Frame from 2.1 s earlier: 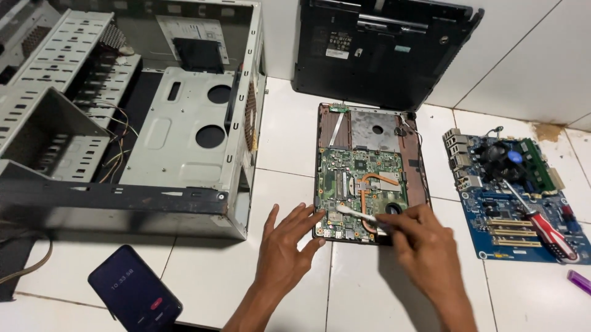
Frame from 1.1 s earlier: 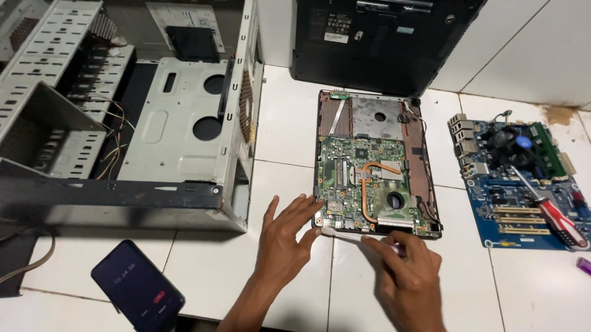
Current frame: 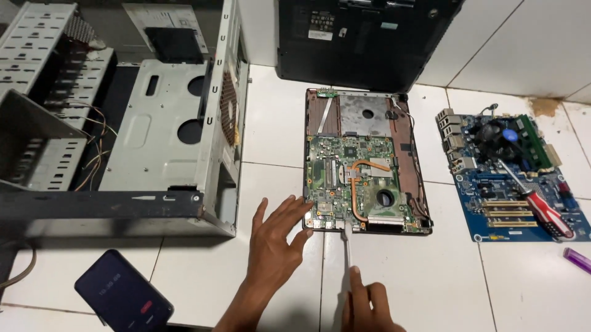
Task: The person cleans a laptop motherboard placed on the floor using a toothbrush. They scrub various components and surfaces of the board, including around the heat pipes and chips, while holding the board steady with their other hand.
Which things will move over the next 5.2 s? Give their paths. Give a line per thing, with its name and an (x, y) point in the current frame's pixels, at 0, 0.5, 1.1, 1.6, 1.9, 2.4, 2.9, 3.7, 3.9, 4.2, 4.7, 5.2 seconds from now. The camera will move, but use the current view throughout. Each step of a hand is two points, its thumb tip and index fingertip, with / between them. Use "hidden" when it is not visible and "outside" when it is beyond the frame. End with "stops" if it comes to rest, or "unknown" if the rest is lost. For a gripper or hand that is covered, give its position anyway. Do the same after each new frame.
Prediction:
white and purple toothbrush: (351, 258) (351, 258) (338, 259) (328, 257) (337, 249) (340, 235) (361, 227) (325, 236) (354, 229) (344, 236) (364, 194) (355, 232)
right hand: (354, 287)/(354, 283) (357, 291)/(355, 262) (341, 292)/(341, 263) (332, 286)/(329, 264) (358, 283)/(347, 253) (372, 257)/(349, 232) (386, 253)/(368, 228) (333, 278)/(332, 240) (361, 278)/(357, 239) (345, 288)/(347, 240) (387, 212)/(366, 194) (363, 273)/(361, 233)

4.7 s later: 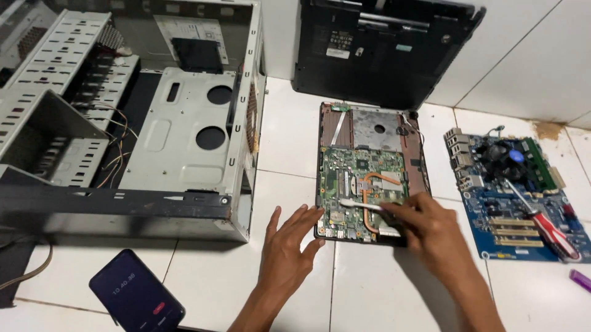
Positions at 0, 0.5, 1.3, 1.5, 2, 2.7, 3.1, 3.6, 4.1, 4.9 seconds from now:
white and purple toothbrush: (377, 207) (366, 245) (383, 231) (383, 244) (368, 257) (385, 263) (433, 263) (435, 259) (441, 265) (440, 235)
right hand: (399, 227)/(380, 208) (374, 286)/(373, 246) (429, 257)/(391, 230) (401, 274)/(390, 245) (377, 307)/(375, 260) (387, 300)/(391, 272) (440, 297)/(444, 268) (439, 294)/(442, 266) (447, 291)/(448, 263) (467, 253)/(448, 230)

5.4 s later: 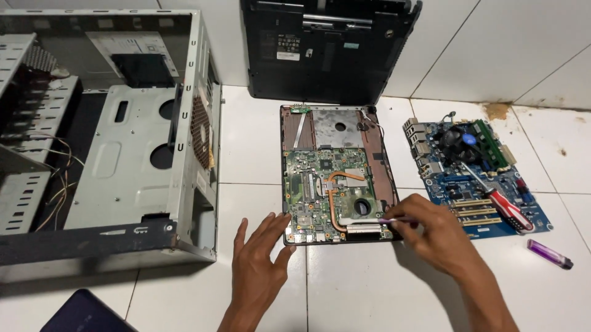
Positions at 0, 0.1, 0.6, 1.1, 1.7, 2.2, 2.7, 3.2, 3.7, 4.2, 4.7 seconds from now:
white and purple toothbrush: (377, 220) (378, 201) (370, 203) (370, 203) (375, 264) (370, 293) (387, 260) (385, 267) (387, 260) (399, 225) (409, 229)
open laptop chassis with green motherboard: (339, 173) (339, 171) (339, 173) (339, 174) (341, 211) (335, 228) (338, 213) (330, 215) stops
left hand: (293, 244)/(289, 216) (293, 244)/(289, 216) (293, 242)/(289, 216) (293, 245)/(288, 217) (351, 313)/(332, 282) (307, 251)/(303, 229) (332, 276)/(321, 247) (329, 275)/(315, 244) (331, 276)/(321, 240) stops
right hand: (399, 223)/(392, 218) (398, 215)/(389, 209) (389, 207)/(381, 198) (394, 211)/(385, 198) (388, 275)/(398, 245) (370, 324)/(384, 269) (405, 296)/(398, 271) (394, 299)/(394, 266) (396, 295)/(388, 262) (412, 223)/(416, 211) (425, 231)/(423, 197)

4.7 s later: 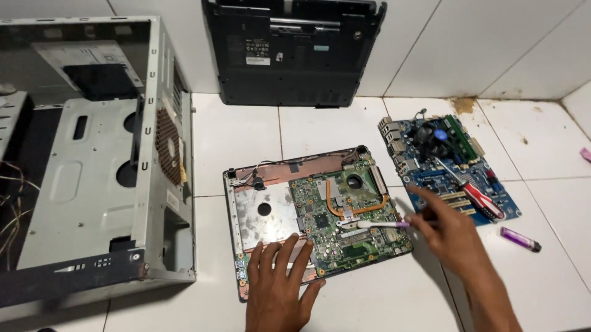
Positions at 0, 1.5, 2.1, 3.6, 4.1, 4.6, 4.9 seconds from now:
white and purple toothbrush: (394, 224) (411, 275) (418, 273) (443, 248) (418, 254) (345, 269) (339, 265)
left hand: (322, 279)/(310, 245) (323, 278)/(311, 242) (286, 284)/(309, 250) (288, 300)/(314, 253) (290, 298)/(313, 253) (295, 300)/(313, 253) (296, 300)/(313, 253)
right hand: (409, 224)/(405, 191) (428, 315)/(422, 278) (432, 292)/(429, 275) (453, 254)/(450, 248) (432, 264)/(429, 257) (358, 311)/(349, 271) (349, 302)/(344, 270)

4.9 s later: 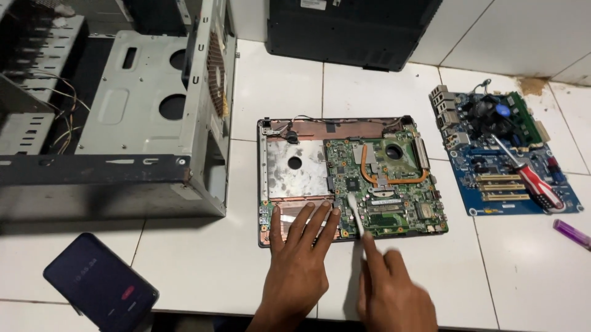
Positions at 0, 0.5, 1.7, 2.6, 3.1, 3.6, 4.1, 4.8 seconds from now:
white and purple toothbrush: (362, 231) (352, 247) (386, 243) (390, 203) (350, 214) (343, 184) (361, 164) (371, 168)
right hand: (366, 269)/(367, 235) (356, 285)/(360, 244) (402, 255)/(400, 242) (402, 223)/(400, 206) (356, 245)/(353, 219) (345, 205)/(343, 191) (362, 184)/(356, 170) (371, 174)/(369, 163)

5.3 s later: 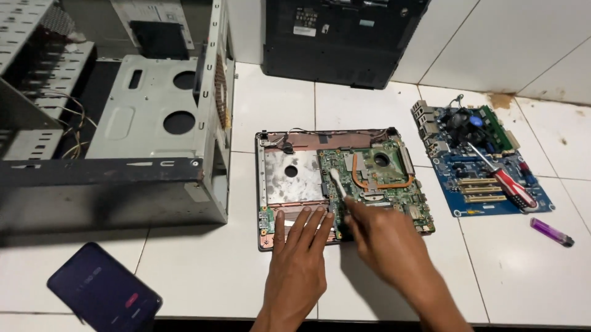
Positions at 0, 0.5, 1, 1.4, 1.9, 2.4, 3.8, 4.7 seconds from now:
white and purple toothbrush: (345, 198) (393, 212) (411, 211) (416, 207) (422, 213) (402, 223) (358, 248) (340, 218)
right hand: (354, 218)/(347, 199) (421, 245)/(406, 212) (439, 225)/(423, 207) (436, 212)/(424, 206) (422, 217)/(438, 218) (407, 238)/(416, 233) (365, 281)/(365, 251) (339, 253)/(343, 225)

